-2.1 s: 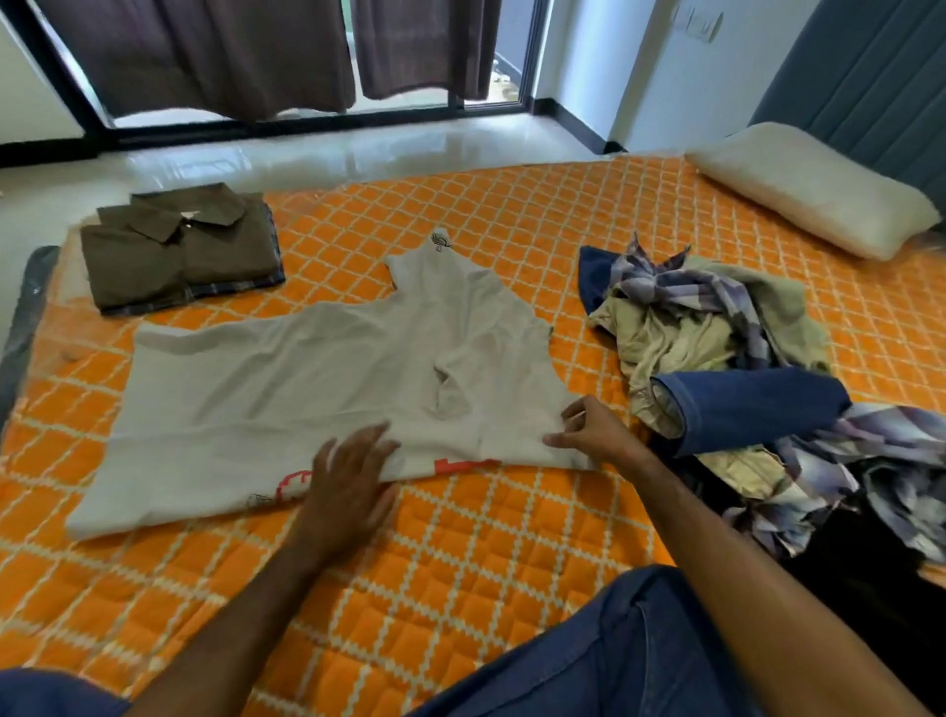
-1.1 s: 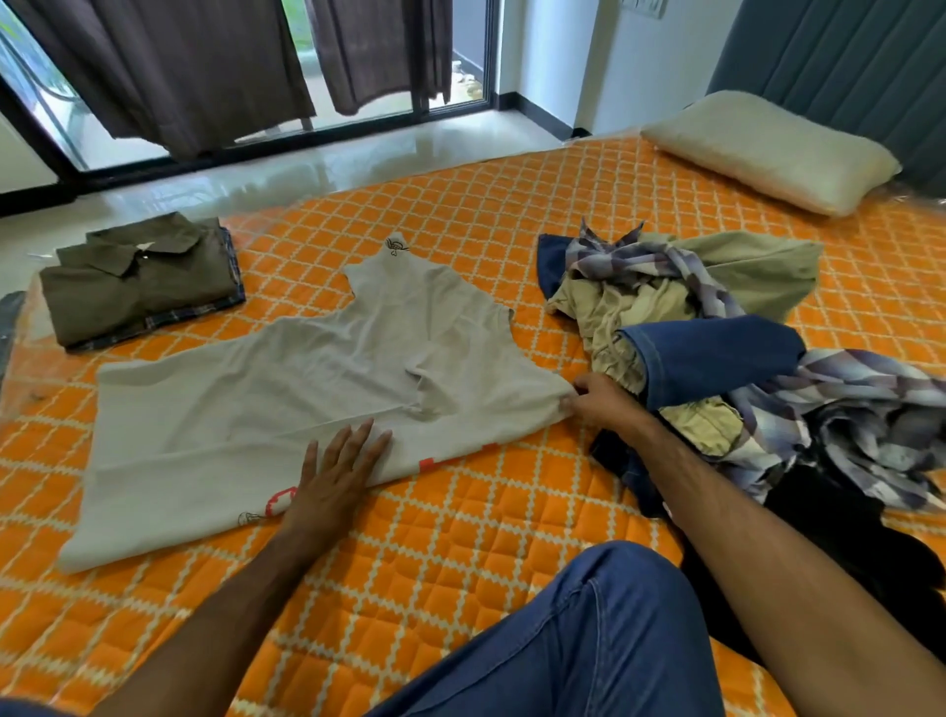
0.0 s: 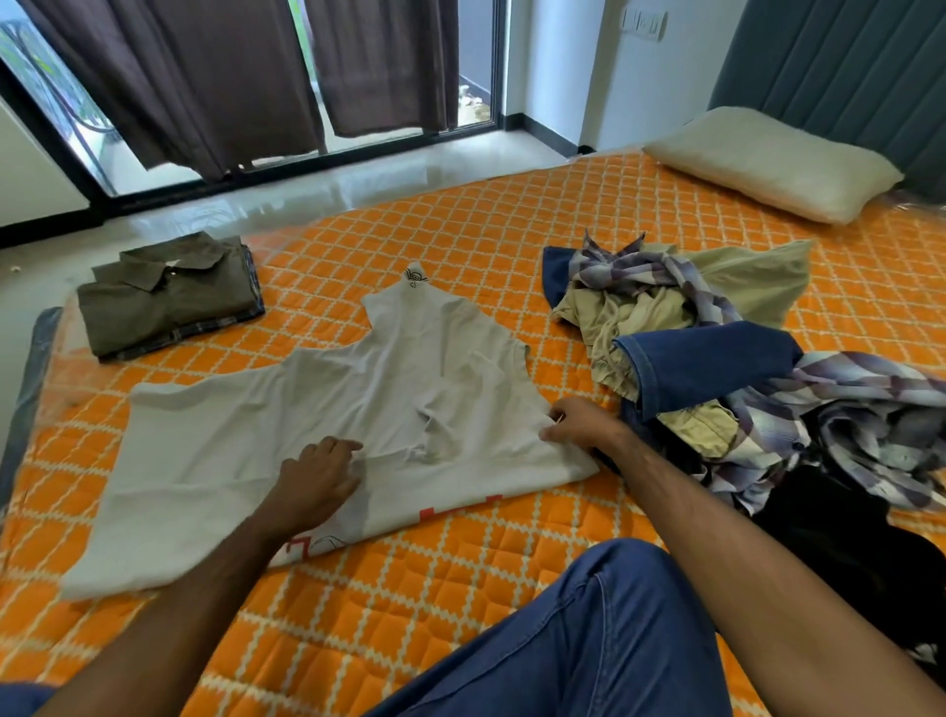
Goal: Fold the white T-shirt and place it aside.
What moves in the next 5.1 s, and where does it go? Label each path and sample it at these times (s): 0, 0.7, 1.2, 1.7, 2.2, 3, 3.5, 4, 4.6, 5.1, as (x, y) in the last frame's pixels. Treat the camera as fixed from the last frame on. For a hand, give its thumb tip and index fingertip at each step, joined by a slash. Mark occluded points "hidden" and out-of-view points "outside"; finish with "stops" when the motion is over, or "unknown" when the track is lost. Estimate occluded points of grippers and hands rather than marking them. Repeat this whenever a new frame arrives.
white T-shirt with red print: (340, 436) (332, 434) (329, 430) (326, 426) (334, 432) (347, 427) (319, 431) (321, 439) (326, 451) (332, 452)
left hand: (360, 473)/(359, 448) (423, 410)/(414, 422) (435, 401)/(433, 399) (431, 408)/(410, 406) (324, 480)/(284, 487) (172, 503)/(151, 496) (91, 518)/(104, 523) (114, 490)/(104, 469) (118, 400)/(117, 401) (172, 398)/(172, 379)
right hand: (541, 434)/(551, 435) (530, 389)/(533, 390) (490, 379)/(506, 380) (502, 387)/(519, 371) (553, 426)/(551, 407) (329, 513)/(319, 466) (324, 455)/(335, 449) (348, 429)/(342, 418) (353, 360)/(349, 345) (377, 332)/(377, 320)

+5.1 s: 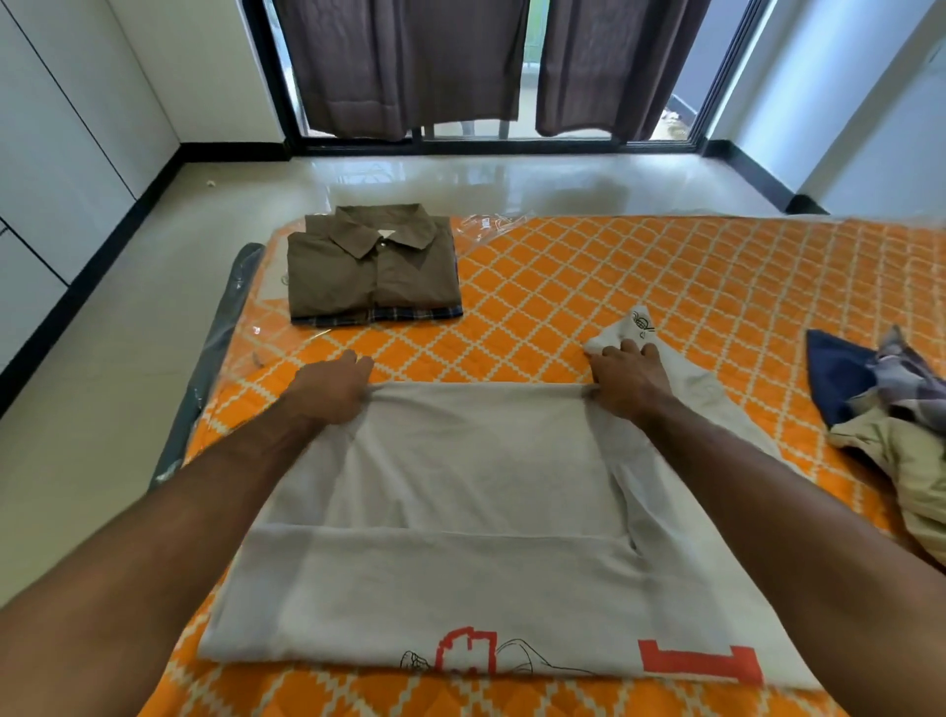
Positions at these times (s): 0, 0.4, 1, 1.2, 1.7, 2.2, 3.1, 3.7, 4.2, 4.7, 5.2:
white T-shirt with red print: (510, 517) (519, 527) (531, 549) (532, 550) (538, 564) (572, 563) (550, 563) (558, 577) (540, 569) (548, 566) (566, 561)
left hand: (358, 392)/(360, 368) (296, 405)/(314, 395) (280, 530)/(313, 494) (321, 520)/(332, 494) (651, 511)/(632, 479) (658, 450)/(642, 419) (583, 545)/(595, 520) (559, 539)/(578, 516) (475, 522)/(490, 499) (357, 548)/(379, 513) (287, 465)/(281, 457)
right hand: (597, 385)/(597, 368) (651, 411)/(639, 392) (653, 543)/(646, 492) (642, 546)/(640, 492) (709, 387)/(716, 389) (721, 411)/(705, 396) (769, 510)/(771, 494) (781, 544)/(775, 532) (794, 579)/(809, 537) (617, 565)/(600, 529) (487, 527)/(469, 521)

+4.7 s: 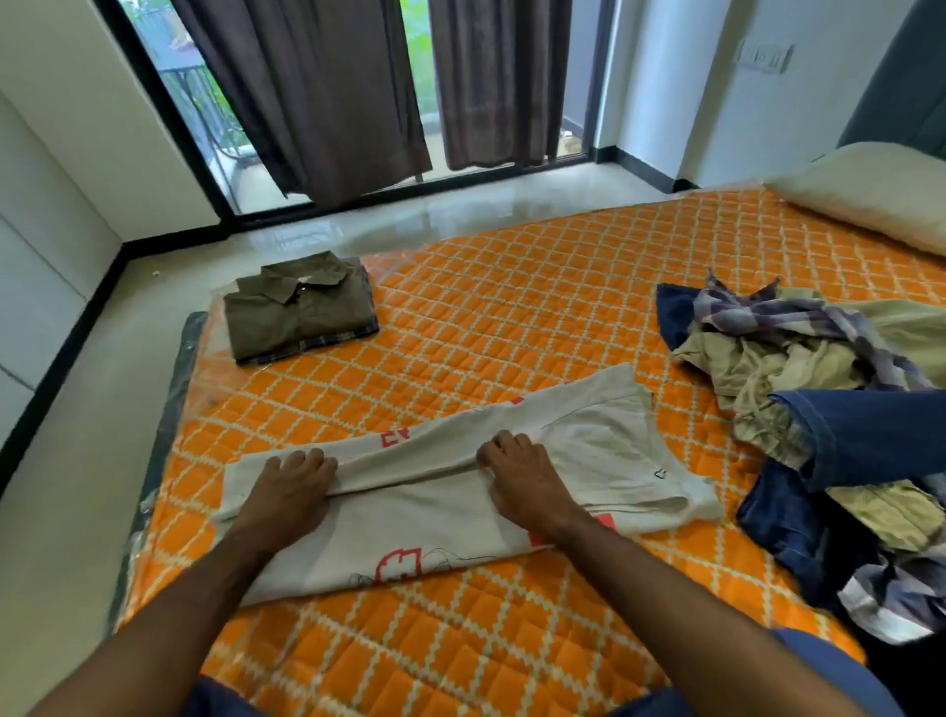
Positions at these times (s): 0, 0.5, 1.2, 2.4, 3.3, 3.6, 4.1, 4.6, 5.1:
white T-shirt with red print: (451, 495) (462, 486) (437, 499) (445, 493) (444, 490) (459, 488) (453, 492) (480, 481) (533, 457)
left hand: (302, 519)/(314, 486) (235, 468)/(230, 464) (249, 456)/(235, 477) (273, 444)/(264, 441) (320, 485)/(330, 444) (278, 478)/(251, 445) (259, 493)/(240, 512) (295, 444)/(283, 420) (496, 414)/(483, 419)
right hand: (498, 479)/(484, 457) (399, 477)/(386, 477) (276, 510)/(267, 500) (382, 436)/(389, 428) (447, 447)/(464, 403) (393, 471)/(414, 426) (244, 549)/(268, 492) (289, 454)/(293, 440) (492, 411)/(465, 426)

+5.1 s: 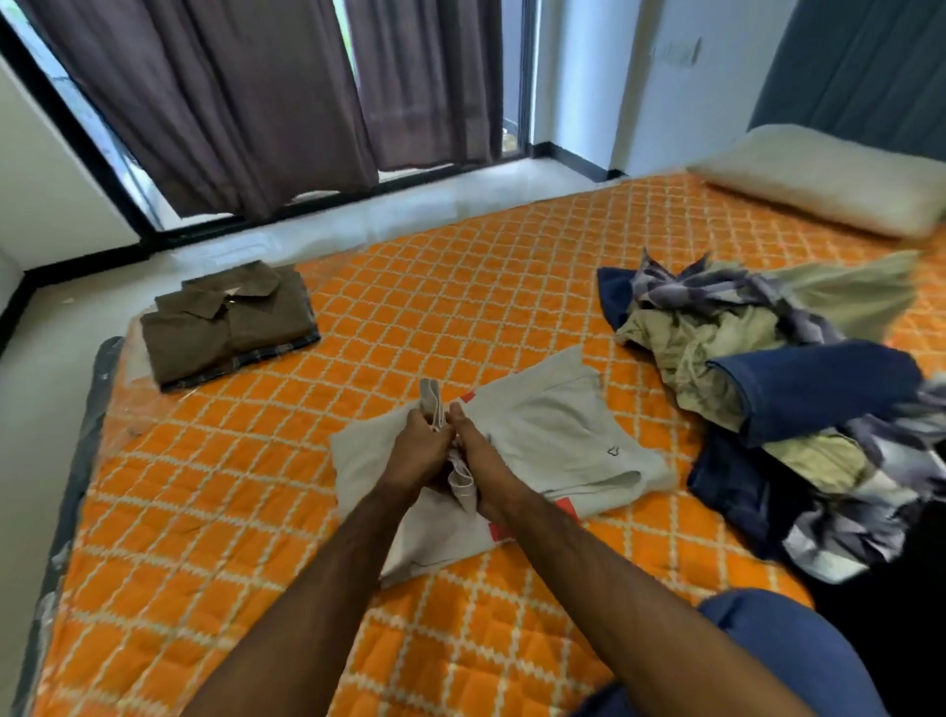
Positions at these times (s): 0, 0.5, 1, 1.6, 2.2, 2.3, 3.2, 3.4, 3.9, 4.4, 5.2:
white T-shirt with red print: (495, 451) (499, 465) (501, 462) (454, 476) (452, 502) (465, 498) (465, 493) (470, 496) (419, 463) (431, 509) (419, 501)
left hand: (454, 410)/(441, 417) (381, 472)/(359, 451) (374, 469)/(334, 448) (322, 432)/(302, 419) (435, 389)/(430, 393) (432, 418)/(422, 413) (433, 461)/(415, 473) (422, 459)/(416, 468) (437, 429)/(419, 378) (458, 597)/(460, 552) (381, 502)/(374, 493)
right hand: (450, 408)/(424, 426) (496, 464)/(496, 424) (426, 454)/(433, 417) (368, 457)/(393, 426) (470, 382)/(430, 418) (461, 424)/(456, 425) (435, 514)/(448, 454) (446, 545)/(450, 483) (462, 372)/(418, 399) (521, 458)/(498, 499) (481, 451)/(480, 453)

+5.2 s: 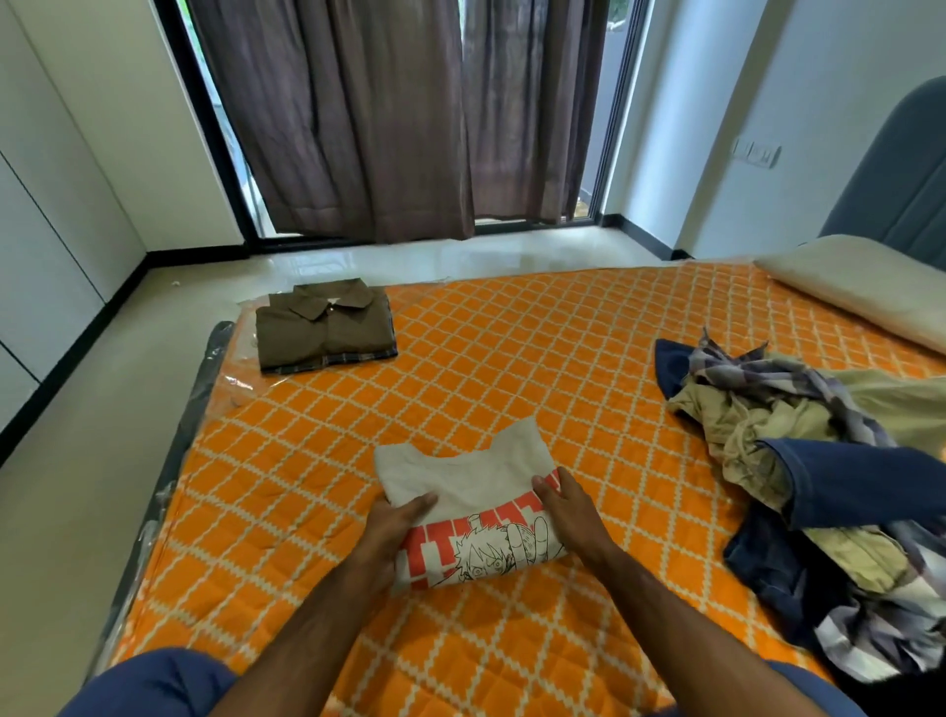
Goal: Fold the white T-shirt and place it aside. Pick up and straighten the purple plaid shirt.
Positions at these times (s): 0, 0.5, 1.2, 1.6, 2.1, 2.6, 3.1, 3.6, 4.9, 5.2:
white T-shirt with red print: (473, 510) (449, 330) (438, 316) (441, 316) (452, 326) stops
purple plaid shirt: (902, 591) (902, 591) (902, 591) (902, 591) (902, 591) (902, 591) (902, 591) outside outside outside
blue jeans: (860, 480) (860, 480) (860, 480) (860, 480) (860, 480) (860, 480) outside outside outside (796, 531)
left hand: (442, 502)/(434, 495) (419, 327)/(400, 321) (438, 319)/(421, 306) (438, 330)/(423, 308) (443, 341)/(431, 326) (529, 399)/(514, 371) (759, 450)/(743, 429) (821, 467)/(811, 444) outside outside
right hand: (535, 477)/(531, 481) (496, 314)/(495, 319) (449, 323)/(456, 305) (451, 330)/(459, 307) (460, 346)/(467, 328) (562, 402)/(578, 377) (823, 464)/(889, 434) (869, 495)/(871, 496) outside (929, 256)/(899, 246)

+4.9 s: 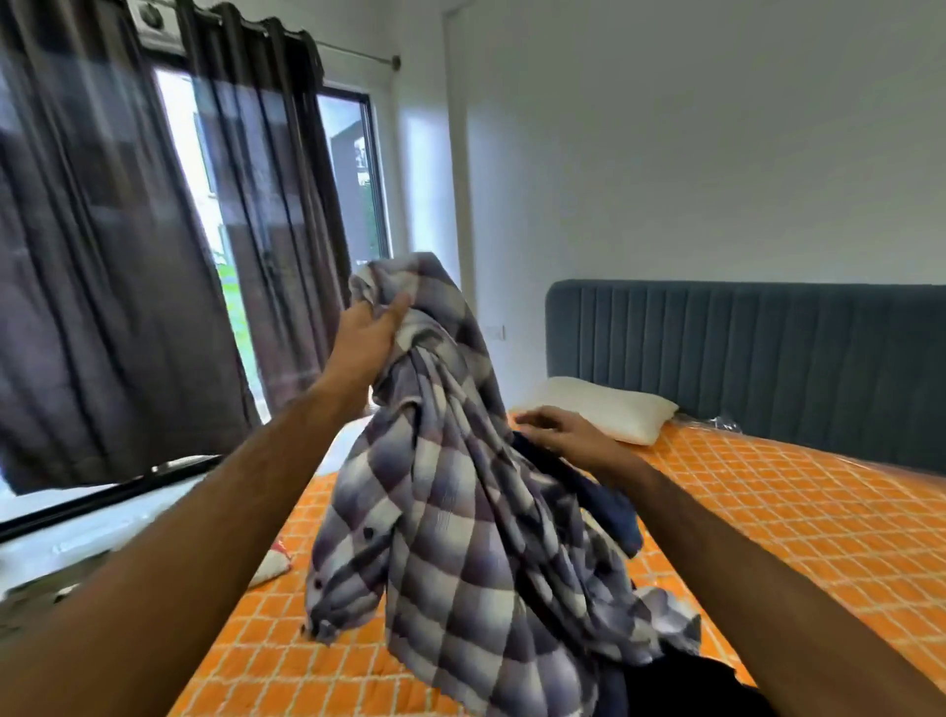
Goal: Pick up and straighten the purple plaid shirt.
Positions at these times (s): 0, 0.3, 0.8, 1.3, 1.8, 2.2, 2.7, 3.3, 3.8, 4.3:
purple plaid shirt: (466, 510) (441, 509) (424, 509) (336, 529) (207, 550) (255, 675) (248, 677) (231, 695) (199, 509) (129, 437)
blue jeans: (599, 503) (503, 649) (503, 649) (503, 649) (503, 649) (503, 649) (503, 649) (503, 649) hidden hidden
left hand: (405, 293)/(413, 300) (312, 257)/(326, 262) (297, 390)/(267, 438) (297, 515)/(318, 483) (100, 450)/(97, 417) (125, 576)/(108, 591) (116, 588)/(127, 575) (83, 604)/(72, 608) (6, 332)/(9, 323) outside
right hand: (520, 435)/(519, 429) (440, 444)/(436, 437) (499, 321)/(483, 313) (350, 292)/(325, 277) (302, 353)/(305, 337) (309, 526)/(347, 531) (298, 557)/(275, 559) (281, 558)/(279, 567) (223, 331)/(217, 339) (215, 240)/(223, 243)

